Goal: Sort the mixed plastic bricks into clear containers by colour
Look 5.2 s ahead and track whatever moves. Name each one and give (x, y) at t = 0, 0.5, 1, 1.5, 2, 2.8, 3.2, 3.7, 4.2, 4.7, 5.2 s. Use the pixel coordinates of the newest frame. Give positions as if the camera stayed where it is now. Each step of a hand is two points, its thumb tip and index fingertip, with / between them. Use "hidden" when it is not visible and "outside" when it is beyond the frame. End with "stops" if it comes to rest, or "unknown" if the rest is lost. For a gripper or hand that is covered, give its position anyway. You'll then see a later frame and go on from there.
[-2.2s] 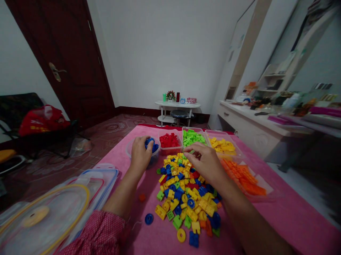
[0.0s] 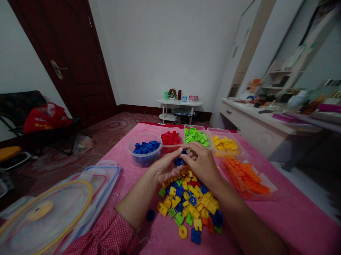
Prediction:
handful of blue bricks: (180, 160) (165, 144) (158, 146) hidden hidden hidden hidden hidden hidden hidden hidden
handful of red bricks: hidden (198, 172) (198, 172) (196, 170) (201, 158) (199, 152) (193, 162) hidden hidden hidden hidden
left hand: (182, 148)/(188, 154) (174, 144)/(173, 145) (163, 150)/(163, 143) (157, 145)/(157, 134) (192, 181)/(200, 182) (189, 159)/(192, 161) (192, 159)/(188, 150) (177, 157)/(181, 159) (178, 158)/(181, 162) (176, 166)/(180, 154) (176, 167)/(182, 159)
right hand: (183, 155)/(180, 150) (192, 149)/(189, 144) (206, 167)/(199, 158) (198, 174)/(195, 170) (199, 162)/(197, 161) (196, 156)/(194, 152) (189, 166)/(183, 165) (178, 137)/(180, 129) (192, 160)/(192, 151) (194, 166)/(183, 154) (191, 168)/(183, 161)

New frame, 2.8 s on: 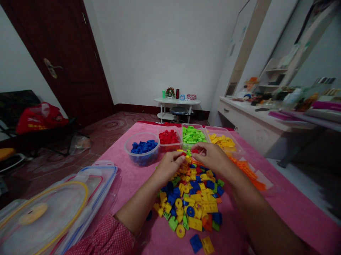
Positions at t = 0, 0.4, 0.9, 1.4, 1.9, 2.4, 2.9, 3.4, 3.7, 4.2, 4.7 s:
handful of red bricks: (197, 150) (190, 160) hidden hidden hidden hidden hidden hidden hidden hidden hidden
handful of green bricks: hidden hidden hidden hidden hidden (186, 161) (187, 163) (184, 162) (185, 155) (189, 154) (191, 165)
left hand: (186, 158)/(190, 160) (189, 157)/(186, 148) (175, 156)/(179, 157) (176, 157)/(179, 161) (174, 164)/(178, 152) (174, 166)/(179, 158) (173, 166)/(181, 159) (176, 164)/(178, 164) (176, 154)/(177, 155) (179, 152)/(178, 157) (173, 165)/(175, 159)
right hand: (194, 155)/(192, 151) (187, 164)/(181, 164) (176, 136)/(177, 128) (190, 158)/(190, 150) (192, 164)/(181, 153) (188, 166)/(181, 159) (181, 166)/(179, 162) (183, 164)/(182, 161) (185, 158)/(183, 153) (184, 153)/(183, 156) (189, 170)/(184, 165)

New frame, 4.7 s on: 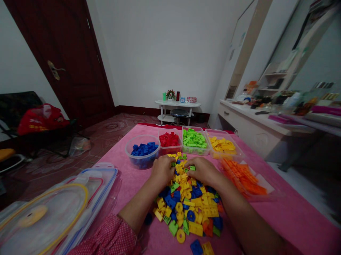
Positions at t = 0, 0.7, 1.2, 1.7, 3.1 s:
handful of green bricks: (192, 168) (188, 161) (187, 162) (196, 138) hidden
pile of mixed plastic bricks: (189, 201) (189, 201) (189, 201) (189, 201) (188, 187)
left hand: (174, 168)/(176, 162) (183, 161)/(180, 155) (182, 162)/(183, 156) (184, 165)/(188, 162) (174, 151)/(178, 158)
right hand: (189, 173)/(185, 168) (188, 165)/(180, 153) (184, 167)/(184, 160) (192, 136)/(191, 129) (144, 247)/(140, 224)

